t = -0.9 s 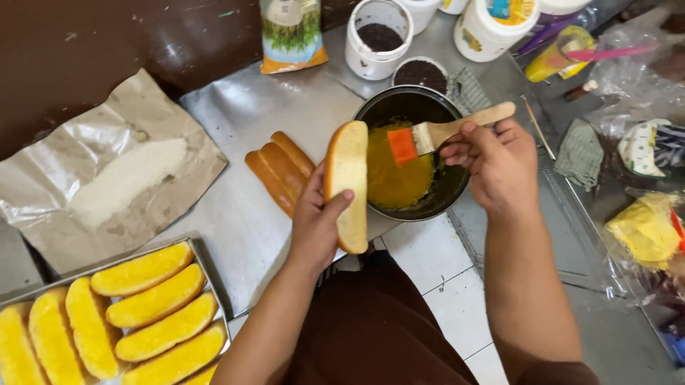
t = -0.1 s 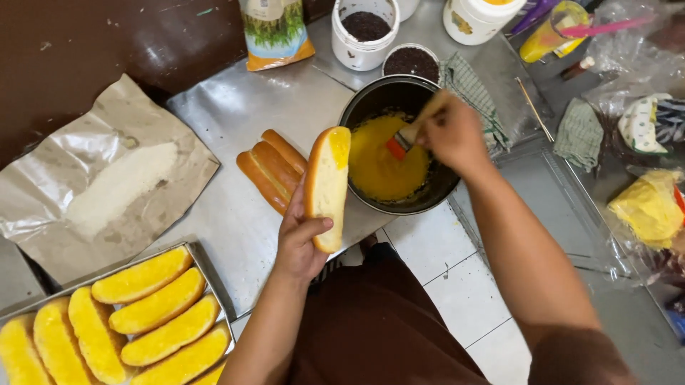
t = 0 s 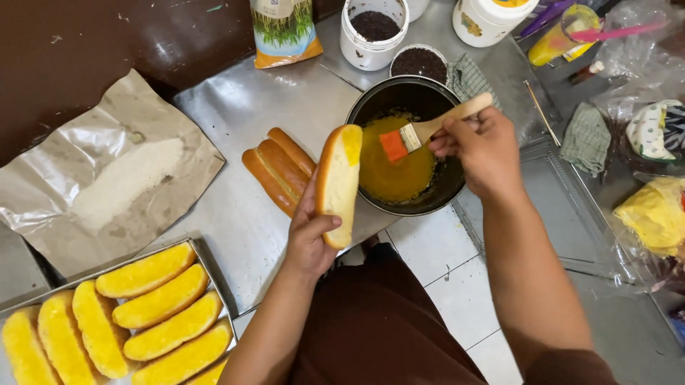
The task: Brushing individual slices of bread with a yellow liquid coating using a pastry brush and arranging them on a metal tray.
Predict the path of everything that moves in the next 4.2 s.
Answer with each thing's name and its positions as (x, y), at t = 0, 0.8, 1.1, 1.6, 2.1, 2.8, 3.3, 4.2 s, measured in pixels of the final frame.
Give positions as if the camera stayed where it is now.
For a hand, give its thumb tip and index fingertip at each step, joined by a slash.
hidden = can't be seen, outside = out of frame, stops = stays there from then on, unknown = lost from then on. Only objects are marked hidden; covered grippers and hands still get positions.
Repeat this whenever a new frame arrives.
long bread slice: (339, 185) (331, 176) (324, 168) (350, 163) (327, 159) (350, 153) (353, 180) (73, 163)
wooden pastry brush with orange bristles: (433, 127) (409, 124) (411, 130) (400, 132) (410, 135) (414, 141) (407, 104) (459, 162)
left hand: (339, 220)/(326, 161) (301, 183)/(316, 166) (295, 176)/(315, 162) (319, 166)/(334, 150) (296, 166)/(310, 147) (321, 157)/(324, 131) (321, 172)/(339, 144) (84, 190)/(65, 158)
right hand: (447, 122)/(447, 119) (416, 122)/(413, 131) (422, 125)/(426, 125) (418, 138)/(429, 129) (411, 133)/(418, 129) (422, 151)/(426, 148) (427, 104)/(435, 100) (487, 165)/(468, 173)

